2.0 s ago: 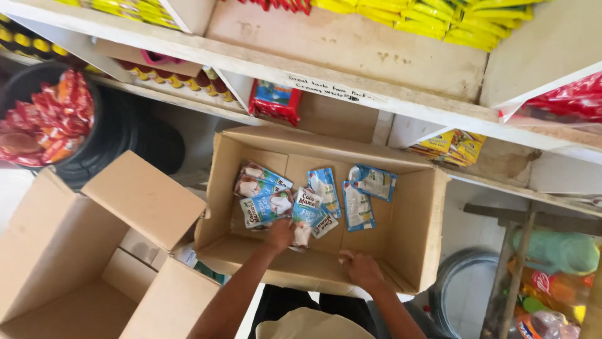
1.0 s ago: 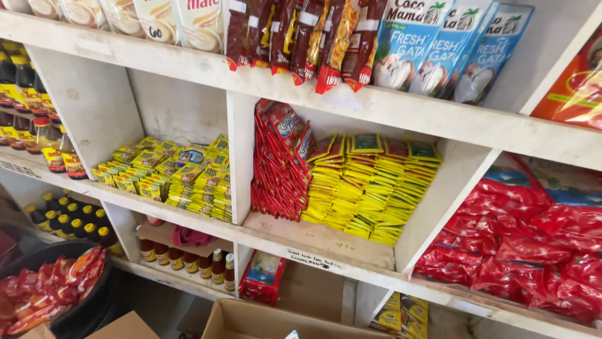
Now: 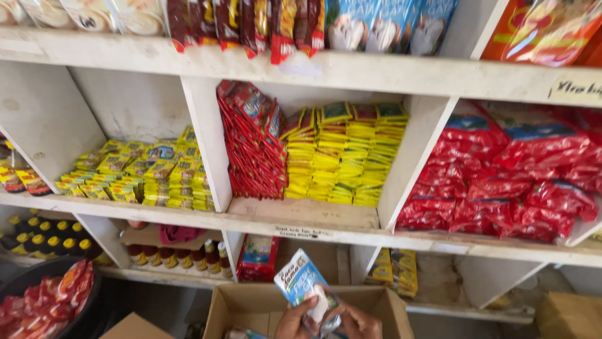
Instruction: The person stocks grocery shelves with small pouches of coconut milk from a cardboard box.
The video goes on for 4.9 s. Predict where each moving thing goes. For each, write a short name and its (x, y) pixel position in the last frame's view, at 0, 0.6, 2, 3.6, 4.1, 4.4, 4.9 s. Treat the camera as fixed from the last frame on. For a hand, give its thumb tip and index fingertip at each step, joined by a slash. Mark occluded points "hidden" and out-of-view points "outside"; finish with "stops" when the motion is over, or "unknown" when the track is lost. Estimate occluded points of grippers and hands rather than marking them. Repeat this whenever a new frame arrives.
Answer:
blue Coco Mama coconut milk pouch: (309, 293) (318, 287) (315, 289) (325, 302) (316, 301) (308, 299) (324, 298)
left hand: (315, 299)/(317, 287) (329, 302)/(323, 286) (322, 288)/(318, 281) (335, 313)/(333, 294) (325, 316)/(325, 296) (317, 310)/(316, 291) (324, 320)/(322, 295)
right hand: (344, 313)/(337, 299) (346, 315)/(344, 305) (355, 312)/(348, 306) unknown

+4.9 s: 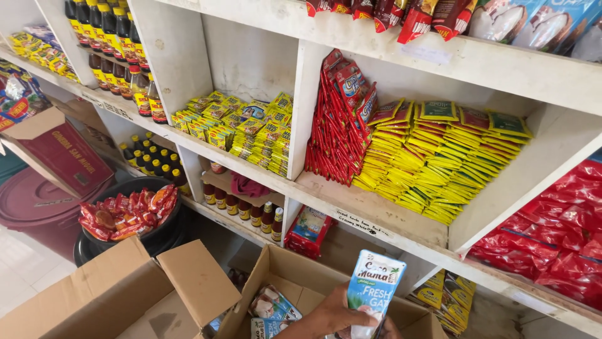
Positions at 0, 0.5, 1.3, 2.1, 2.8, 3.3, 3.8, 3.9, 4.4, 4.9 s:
blue Coco Mama coconut milk pouch: (371, 296) (389, 282) (483, 215) outside outside outside outside outside outside outside
left hand: (371, 318)/(374, 293) (374, 323)/(382, 290) (440, 213)/(439, 206) outside (570, 17)/(569, 19) (594, 65)/(576, 50) (594, 44)/(596, 42) (594, 47)/(596, 46) (591, 59)/(594, 53) (588, 59)/(590, 50)
right hand: (364, 329)/(373, 302) (396, 306)/(393, 292) (511, 240)/(506, 238) outside outside outside outside outside outside/(594, 68) outside/(593, 66)

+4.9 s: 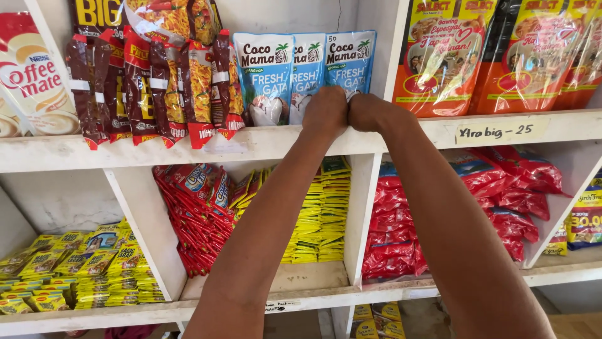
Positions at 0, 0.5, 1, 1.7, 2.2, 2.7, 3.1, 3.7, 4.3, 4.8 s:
blue Coco Mama coconut milk pouch: (349, 73) (349, 74) (326, 106) stops
left hand: (340, 111)/(339, 105) (342, 108)/(338, 102) (287, 230)/(299, 223) outside outside outside outside outside outside outside
right hand: (355, 114)/(351, 112) (356, 114)/(349, 112) (380, 220)/(371, 215) outside outside outside outside outside outside outside

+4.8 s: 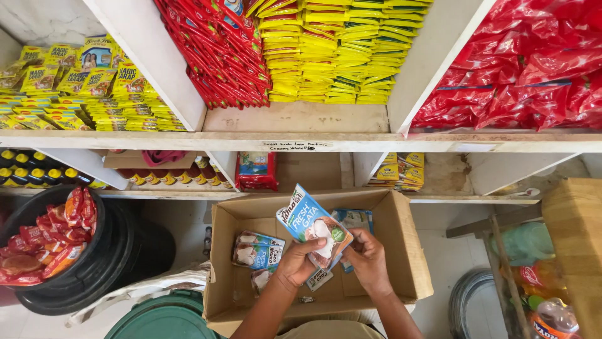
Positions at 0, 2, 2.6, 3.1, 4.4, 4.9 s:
blue Coco Mama coconut milk pouch: (314, 228) (356, 162) outside outside outside outside
left hand: (323, 241)/(326, 224) (335, 167)/(344, 160) outside outside outside outside
right hand: (342, 246)/(341, 236) (394, 158)/(389, 158) outside outside outside outside

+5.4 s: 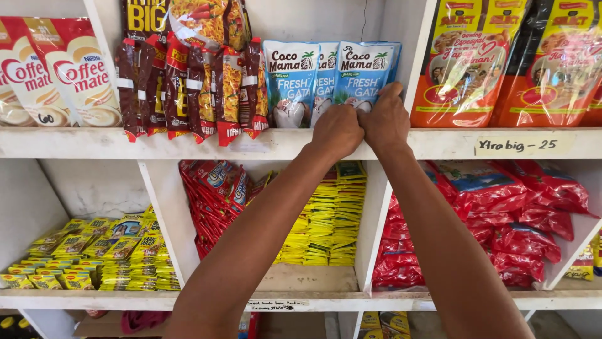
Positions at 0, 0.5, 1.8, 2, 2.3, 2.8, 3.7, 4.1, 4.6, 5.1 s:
blue Coco Mama coconut milk pouch: (363, 83) (379, 83) (372, 83) (373, 80) (373, 83) (375, 86) hidden hidden hidden hidden
left hand: (355, 127)/(352, 125) (368, 122)/(365, 117) (377, 131)/(350, 137) (376, 129)/(351, 135) (369, 130)/(354, 118) (365, 143)/(354, 131) outside outside outside outside
right hand: (353, 109)/(386, 93) (372, 108)/(393, 97) (387, 112)/(389, 107) (378, 123)/(376, 122) (375, 128)/(363, 128) (389, 123)/(371, 117) outside outside outside outside

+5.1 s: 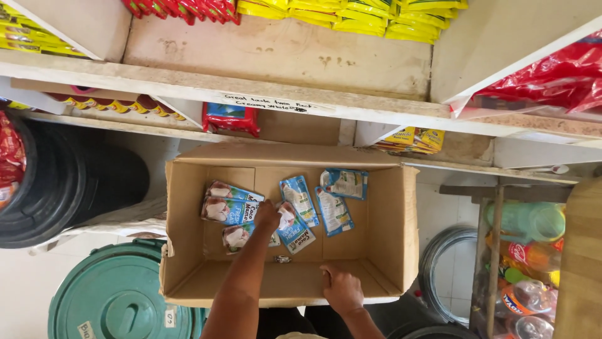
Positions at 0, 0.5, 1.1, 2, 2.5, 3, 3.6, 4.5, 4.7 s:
blue Coco Mama coconut milk pouch: (293, 227) (294, 241) (288, 228) hidden hidden (303, 222) (345, 200) hidden hidden
left hand: (281, 213)/(271, 204) (290, 238)/(285, 237) (263, 238)/(259, 240) unknown
right hand: (324, 272)/(321, 266) (321, 273)/(319, 269) (301, 262)/(295, 265) (295, 221)/(292, 204) unknown

